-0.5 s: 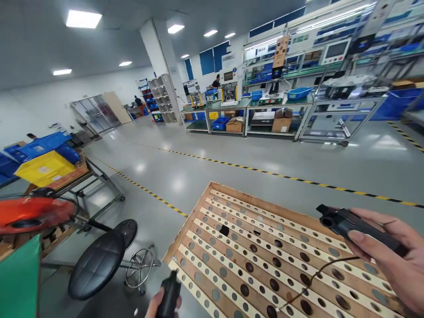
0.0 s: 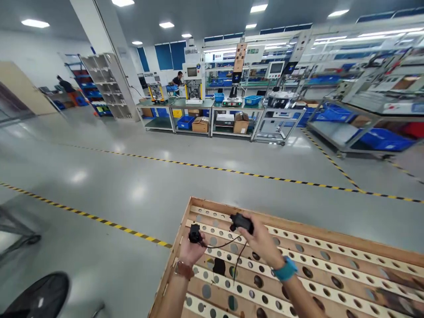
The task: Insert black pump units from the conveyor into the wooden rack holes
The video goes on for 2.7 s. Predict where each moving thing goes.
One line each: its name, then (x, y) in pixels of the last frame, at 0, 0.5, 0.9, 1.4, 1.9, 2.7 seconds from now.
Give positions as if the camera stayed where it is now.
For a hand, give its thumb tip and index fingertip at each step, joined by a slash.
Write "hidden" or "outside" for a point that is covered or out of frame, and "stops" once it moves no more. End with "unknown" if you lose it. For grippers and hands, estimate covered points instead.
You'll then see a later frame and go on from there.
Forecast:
black pump unit with cable: (242, 223) (217, 236) (216, 230) (216, 230) (204, 228) (206, 227)
black pump unit with cable: (195, 234) (198, 229) (200, 229) (198, 226) stops
left hand: (195, 230)/(199, 229) (197, 222)/(201, 224) (199, 229)/(204, 230) (203, 228)/(199, 221) (199, 230)/(196, 225) (221, 255)/(221, 250)
right hand: (241, 226)/(242, 216) (219, 241)/(214, 234) (218, 236)/(212, 232) (216, 234)/(215, 227) (206, 233)/(203, 223) (258, 265)/(255, 265)

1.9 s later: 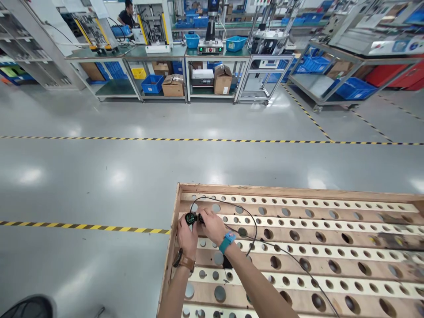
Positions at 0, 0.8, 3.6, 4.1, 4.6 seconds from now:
left hand: (194, 221)/(189, 215) (227, 246)/(226, 240) unknown
right hand: (204, 222)/(197, 210) (267, 242)/(261, 241) unknown

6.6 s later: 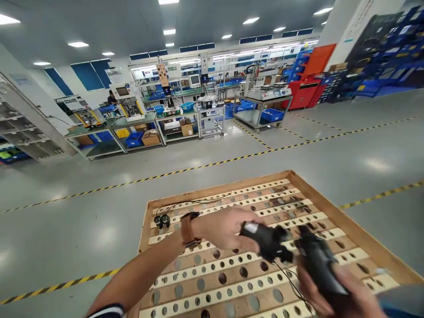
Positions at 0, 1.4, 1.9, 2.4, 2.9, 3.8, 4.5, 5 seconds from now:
black pump unit with cable: (266, 240) (173, 219) (172, 217) (172, 216) (172, 215) hidden hidden hidden
black pump unit with cable: (319, 265) (182, 219) (182, 220) (182, 220) (182, 220) (182, 220) hidden hidden
left hand: (262, 253)/(267, 237) (172, 221)/(178, 219) (175, 223)/(181, 215) (179, 219)/(182, 215) (195, 234)/(198, 218) (182, 210)/(184, 208) unknown
right hand: (296, 247)/(281, 255) (184, 213)/(176, 214) (205, 234)/(210, 232) (218, 253)/(216, 253) (218, 231)/(211, 230) (214, 233)/(210, 231) unknown

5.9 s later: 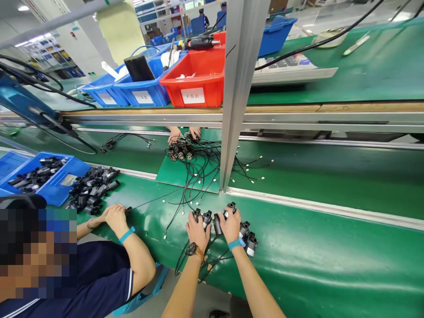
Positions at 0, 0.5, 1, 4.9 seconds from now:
black pump unit with cable: (197, 215) (194, 219) (193, 230) hidden
black pump unit with cable: (207, 217) (207, 221) (205, 227) hidden
black pump unit with cable: (217, 223) (227, 226) (217, 220) hidden
black pump unit with cable: (231, 210) (240, 214) (233, 210) hidden
left hand: (206, 224)/(201, 218) (209, 227)/(202, 221) (211, 229)/(204, 229) unknown
right hand: (221, 213)/(224, 209) (238, 219)/(233, 216) (214, 222)/(216, 210) unknown

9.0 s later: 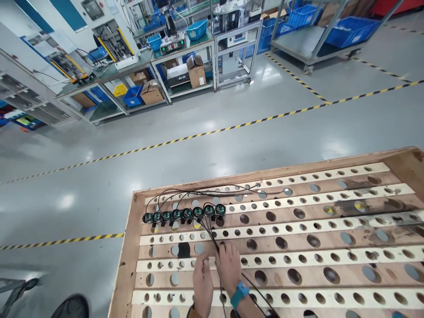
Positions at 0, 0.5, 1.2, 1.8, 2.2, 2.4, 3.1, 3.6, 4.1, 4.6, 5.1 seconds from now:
left hand: (207, 255)/(206, 253) (215, 238)/(216, 238) (195, 212)/(199, 211) (213, 203)/(208, 204) (211, 202)/(204, 204) (211, 198)/(207, 198) (230, 208)/(212, 183) (201, 190)/(199, 188) (198, 197)/(198, 193) (203, 196)/(205, 197) (207, 202)/(205, 193)
right hand: (221, 252)/(220, 249) (210, 260)/(209, 251) (278, 202)/(264, 199) (280, 248)/(259, 252) (277, 237)/(260, 228) (278, 225)/(262, 216) (246, 170)/(240, 183) (271, 182)/(267, 184) (305, 180)/(302, 183) (232, 195)/(227, 183) (256, 176)/(253, 177)

